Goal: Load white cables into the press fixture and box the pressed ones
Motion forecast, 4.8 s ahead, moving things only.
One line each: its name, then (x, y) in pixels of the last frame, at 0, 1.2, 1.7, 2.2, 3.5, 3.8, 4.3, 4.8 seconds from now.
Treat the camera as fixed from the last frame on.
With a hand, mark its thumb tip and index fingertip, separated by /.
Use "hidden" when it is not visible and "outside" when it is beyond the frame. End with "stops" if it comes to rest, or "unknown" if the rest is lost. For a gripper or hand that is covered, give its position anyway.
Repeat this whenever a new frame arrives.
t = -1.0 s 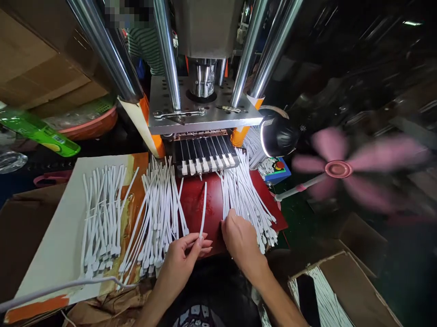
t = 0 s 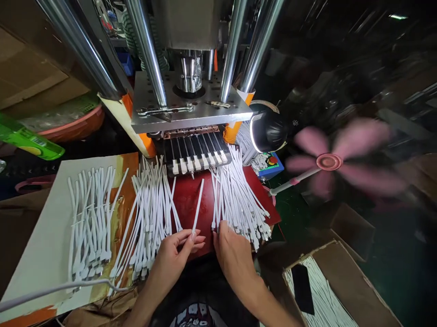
white cable: (198, 208) (189, 235) (182, 220) (178, 144) (173, 146) (170, 141) (174, 152) (173, 148)
white cable: (218, 203) (194, 242) (185, 218) (182, 143) (180, 146) stops
left hand: (198, 231)/(201, 233) (190, 210)/(196, 211) (177, 197)/(182, 201) (164, 141)/(166, 139) (183, 177)/(184, 162) (185, 166)/(180, 148) (171, 143)/(172, 145) (152, 202)/(150, 215)
right hand: (222, 233)/(221, 235) (196, 232)/(185, 231) (181, 233)/(184, 238) (170, 148)/(188, 154) (182, 145)/(182, 145) (191, 153)/(180, 144) (192, 153)/(190, 152) (202, 212)/(211, 225)

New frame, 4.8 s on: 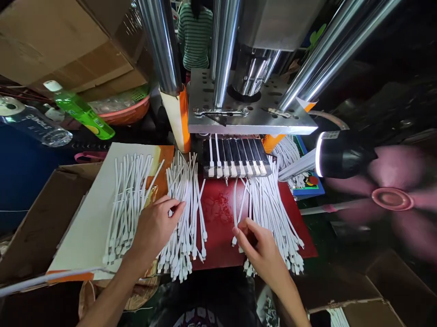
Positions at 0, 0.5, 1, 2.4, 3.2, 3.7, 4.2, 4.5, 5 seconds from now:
white cable: hidden (206, 252) (220, 231) (231, 149) (226, 144) (227, 156) (225, 147) stops
white cable: (235, 207) (210, 248) (232, 251) (237, 149) (233, 149) (232, 156) (232, 147) stops
white cable: (242, 207) (242, 207) (242, 207) (242, 207) (242, 207) (242, 207) (242, 207) (242, 206) (223, 235)
left hand: (184, 201)/(180, 212) (216, 257)/(211, 274) (219, 268)/(223, 263) (214, 142)/(213, 133) (234, 179)/(234, 163) (233, 146)/(228, 145) unknown
right hand: (235, 226)/(241, 242) (213, 301)/(214, 303) (221, 251)/(223, 266) (230, 154)/(242, 163) (234, 146)/(234, 146) (239, 139)/(231, 138) (240, 150)/(237, 149) (241, 236)/(239, 242) (230, 282)/(236, 289)

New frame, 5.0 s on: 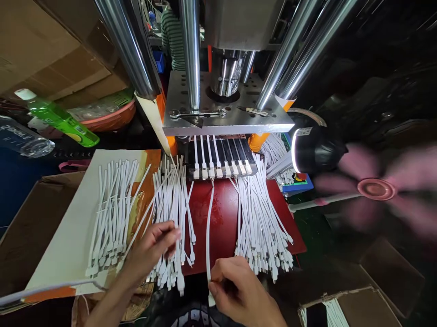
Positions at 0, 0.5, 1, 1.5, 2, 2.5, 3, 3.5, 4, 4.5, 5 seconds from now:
white cable: hidden (210, 250) (217, 232) (220, 254) (232, 185) (229, 150) (230, 148) (228, 146) (227, 148) stops
white cable: (208, 238) (217, 251) (221, 252) (229, 263) (239, 186) (233, 152) (235, 153) (236, 151) stops
left hand: (183, 226)/(177, 242) (213, 289)/(208, 300) (215, 239)/(217, 225) (227, 234)/(233, 239) (221, 154)/(214, 167) (224, 174)/(232, 163) (224, 175)/(234, 165) (233, 179)/(235, 164) (231, 149)/(227, 141) (219, 163)/(214, 167) (179, 212)/(174, 221)
right hand: (214, 285)/(220, 293) (218, 316)/(217, 302) (211, 252)/(209, 261) (214, 245)/(214, 252) (233, 209)/(243, 218) (222, 141)/(227, 146) (224, 137)/(232, 147) (234, 141)/(232, 144) (235, 140)/(228, 139) (244, 162)/(242, 159) (252, 214)/(251, 225)

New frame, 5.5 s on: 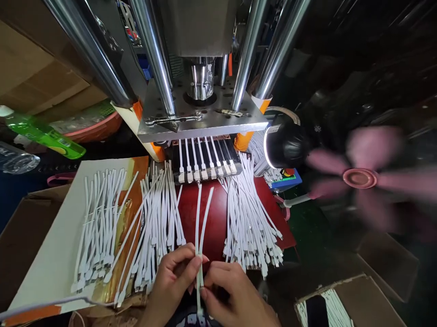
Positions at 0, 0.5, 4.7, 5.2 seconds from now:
white cable: (197, 236) (209, 238) (222, 155) (222, 155)
white cable: (203, 236) (214, 238) (229, 154) (229, 154)
left hand: (202, 256)/(204, 265) (209, 250)/(212, 244) (167, 279)/(175, 275) (174, 274)/(180, 286)
right hand: (206, 291)/(211, 301) (209, 241)/(210, 252) (265, 252)/(264, 247) unknown

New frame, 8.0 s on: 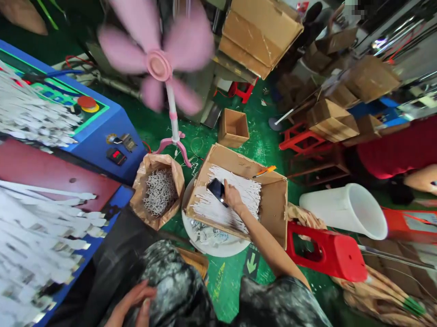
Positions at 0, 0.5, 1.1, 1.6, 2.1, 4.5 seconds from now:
black smartphone: (216, 189) (214, 190) (226, 178) stops
bundle of white cables: (222, 211) (222, 211) (222, 211) (222, 211) (225, 209) (382, 235)
right hand: (221, 194)/(223, 181) (219, 200)/(220, 181) (225, 217)/(223, 196) (224, 218)/(224, 195) (225, 213)/(225, 206) (349, 233)/(346, 242)

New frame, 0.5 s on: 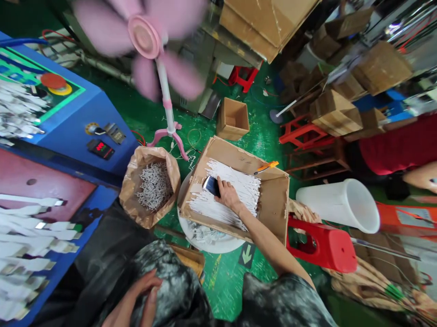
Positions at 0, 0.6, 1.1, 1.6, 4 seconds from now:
black smartphone: (212, 186) (225, 173) stops
bundle of white cables: (220, 208) (220, 208) (220, 208) (223, 205) (419, 257)
right hand: (217, 196)/(218, 176) (223, 214)/(222, 192) (222, 214)/(222, 191) (223, 210)/(223, 202) (371, 247)/(362, 254)

